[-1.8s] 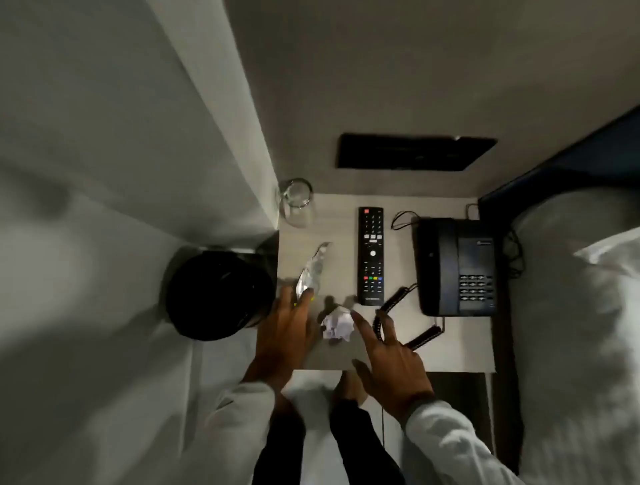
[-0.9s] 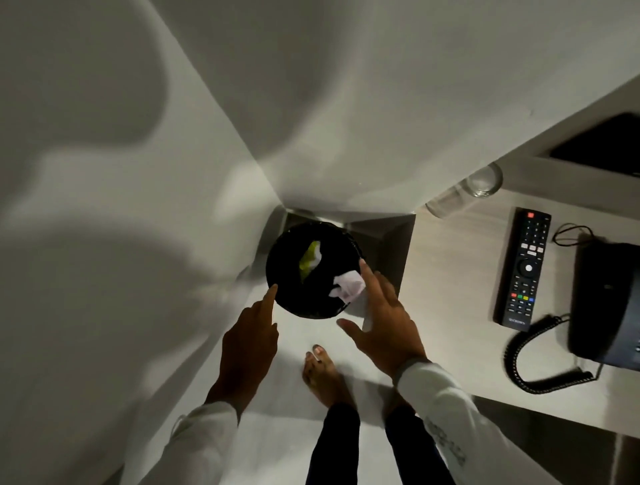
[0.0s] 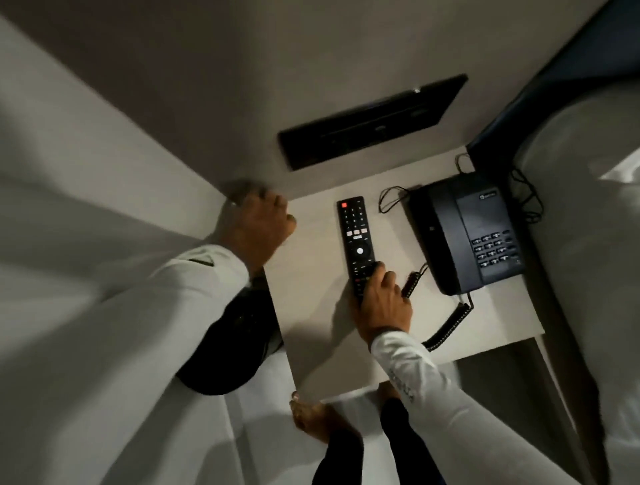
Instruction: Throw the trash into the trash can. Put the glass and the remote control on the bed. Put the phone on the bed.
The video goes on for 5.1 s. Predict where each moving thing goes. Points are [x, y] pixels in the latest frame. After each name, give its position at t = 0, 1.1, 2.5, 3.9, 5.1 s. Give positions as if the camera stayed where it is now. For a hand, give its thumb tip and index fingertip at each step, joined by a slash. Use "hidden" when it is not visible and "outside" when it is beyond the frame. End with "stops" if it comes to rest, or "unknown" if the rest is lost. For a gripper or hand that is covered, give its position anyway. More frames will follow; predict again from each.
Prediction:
clear drinking glass: [243, 203] outside outside stops
black remote control: [359, 250] outside hidden outside outside
black corded telephone: [466, 233] [466, 233] [434, 248] outside outside
left hand: [271, 234]/[271, 227] outside [445, 257]/[427, 244] outside outside
right hand: [351, 283]/[380, 268] outside [491, 283]/[494, 271] outside outside

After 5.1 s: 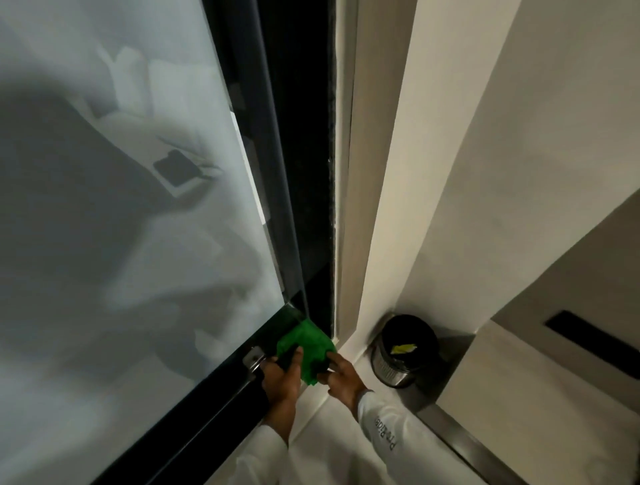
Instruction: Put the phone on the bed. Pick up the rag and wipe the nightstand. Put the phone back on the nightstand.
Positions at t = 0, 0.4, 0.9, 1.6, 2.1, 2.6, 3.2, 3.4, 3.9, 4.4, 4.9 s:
green rag: [305, 350] [347, 363] [543, 423] outside [494, 410] [594, 416] [507, 381] [481, 368] [467, 372] stops
left hand: [303, 352]/[285, 359] [350, 368]/[346, 359] [539, 425]/[539, 416] [485, 384]/[481, 370] [449, 365]/[447, 348] [454, 352]/[454, 337] [446, 348]/[444, 334] [449, 344]/[446, 330] [502, 360]/[507, 344] outside outside
right hand: [319, 381]/[324, 357] [366, 352]/[372, 362] [559, 421]/[545, 422] outside [476, 406]/[497, 404] [576, 414]/[600, 419] [495, 383]/[512, 379] [472, 372]/[485, 363] [540, 393]/[570, 392] outside outside

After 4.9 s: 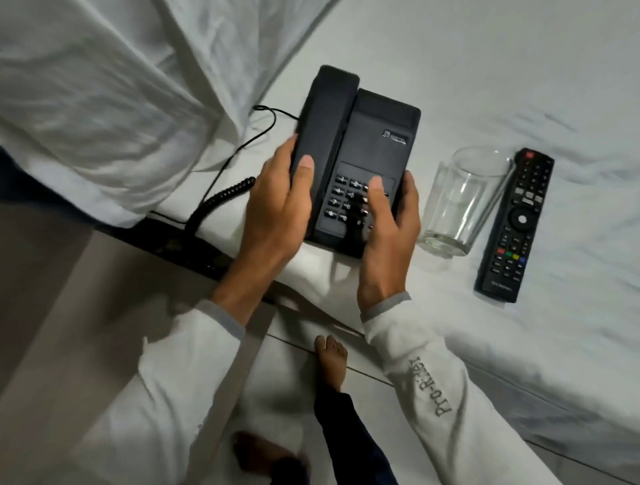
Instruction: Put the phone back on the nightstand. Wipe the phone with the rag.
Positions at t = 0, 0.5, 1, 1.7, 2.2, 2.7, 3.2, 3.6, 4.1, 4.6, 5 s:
black corded telephone: [354, 165] [174, 333] [160, 326] [150, 300] stops
green rag: outside outside outside outside outside outside [99, 400] [84, 301] [167, 326] [143, 282] [117, 284]
left hand: [305, 157]/[300, 138] [110, 408]/[78, 383] [121, 383]/[84, 384] [138, 337]/[115, 337] outside outside outside/[4, 426] [121, 351]/[99, 334] [131, 351]/[80, 326] [102, 349]/[53, 330] [131, 332]/[79, 314]
right hand: [374, 179]/[399, 166] [160, 354]/[171, 309] [134, 315]/[142, 291] [131, 285]/[153, 264] [77, 424]/[64, 386] outside [81, 420]/[75, 384] [110, 317]/[52, 303] [187, 349]/[140, 337] [156, 311]/[133, 277] [105, 282]/[86, 256]

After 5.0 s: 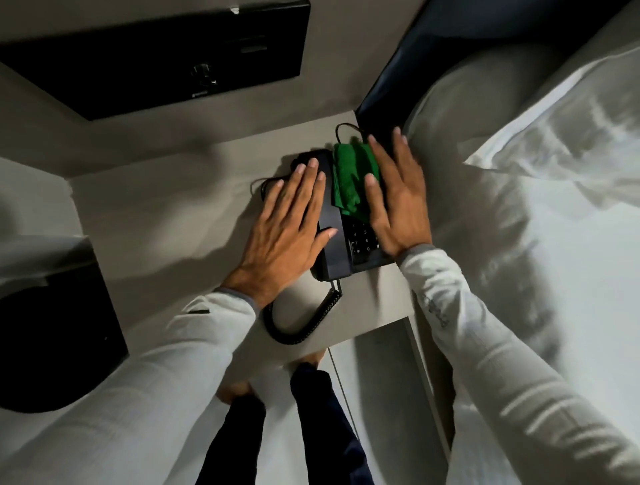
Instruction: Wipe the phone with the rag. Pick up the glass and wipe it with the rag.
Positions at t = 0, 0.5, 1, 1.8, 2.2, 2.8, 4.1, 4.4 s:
clear drinking glass: hidden hidden hidden hidden hidden hidden [258, 296] [236, 284]
green rag: [357, 179] [371, 225] [370, 276] [178, 300] [164, 292] [164, 292] [144, 293] [144, 291]
left hand: [331, 225]/[314, 172] [333, 223]/[317, 171] [330, 224]/[312, 172] [145, 308]/[139, 281] [151, 305]/[128, 226] outside [160, 320]/[160, 273] [180, 315]/[157, 272]
right hand: [370, 173]/[375, 138] [367, 228]/[371, 194] [340, 299]/[381, 256] [165, 287]/[185, 273] [221, 285]/[253, 217] outside [272, 275]/[248, 258] [249, 266]/[222, 253]

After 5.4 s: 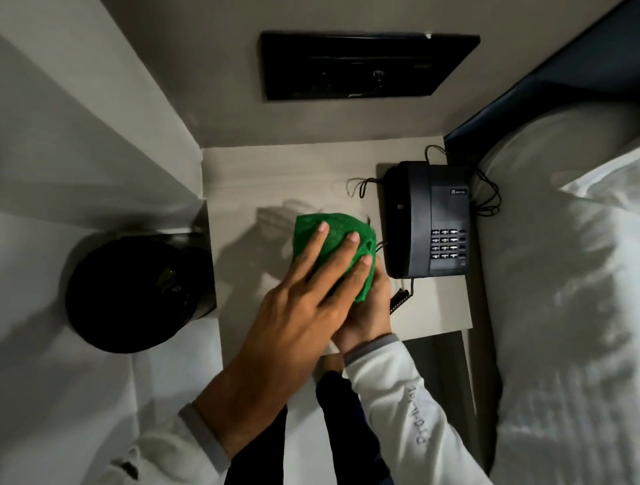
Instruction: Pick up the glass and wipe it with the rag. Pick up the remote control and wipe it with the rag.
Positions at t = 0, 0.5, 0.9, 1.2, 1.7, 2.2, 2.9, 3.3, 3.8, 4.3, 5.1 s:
clear drinking glass: [331, 284] [325, 300] [340, 232] [335, 212] [278, 188] [218, 148] hidden hidden hidden [221, 151] [221, 151]
black remote control: outside outside outside outside outside outside outside outside outside [450, 306] [325, 265]
green rag: [334, 253] [311, 242] [321, 285] [321, 253] [205, 273] [167, 273] outside outside outside [482, 209] [240, 227]
left hand: [331, 288]/[359, 259] [292, 255]/[328, 229] [296, 314]/[345, 283] [299, 291]/[342, 254] [184, 308]/[211, 264] [139, 318]/[173, 265] outside outside outside [458, 265]/[488, 203] [192, 272]/[239, 209]
right hand: [358, 246]/[326, 238] [342, 243]/[303, 242] [344, 235]/[324, 229] [351, 230]/[309, 238] [296, 165]/[255, 186] [243, 145]/[192, 162] outside outside outside [478, 282]/[440, 249] [317, 241]/[314, 237]

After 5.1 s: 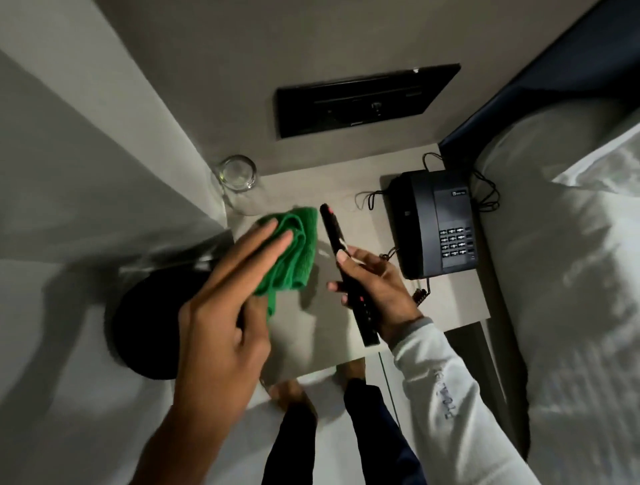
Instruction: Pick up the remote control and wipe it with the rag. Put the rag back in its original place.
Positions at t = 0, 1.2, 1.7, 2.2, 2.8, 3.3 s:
black remote control: [350, 275] [353, 230] [348, 228] [340, 228] [359, 241] hidden
green rag: [284, 253] hidden [324, 308] [329, 323] [330, 351] hidden
right hand: [340, 255]/[337, 252] [354, 221]/[347, 224] [344, 230]/[354, 221] [343, 257]/[356, 243] [337, 266]/[358, 250] unknown

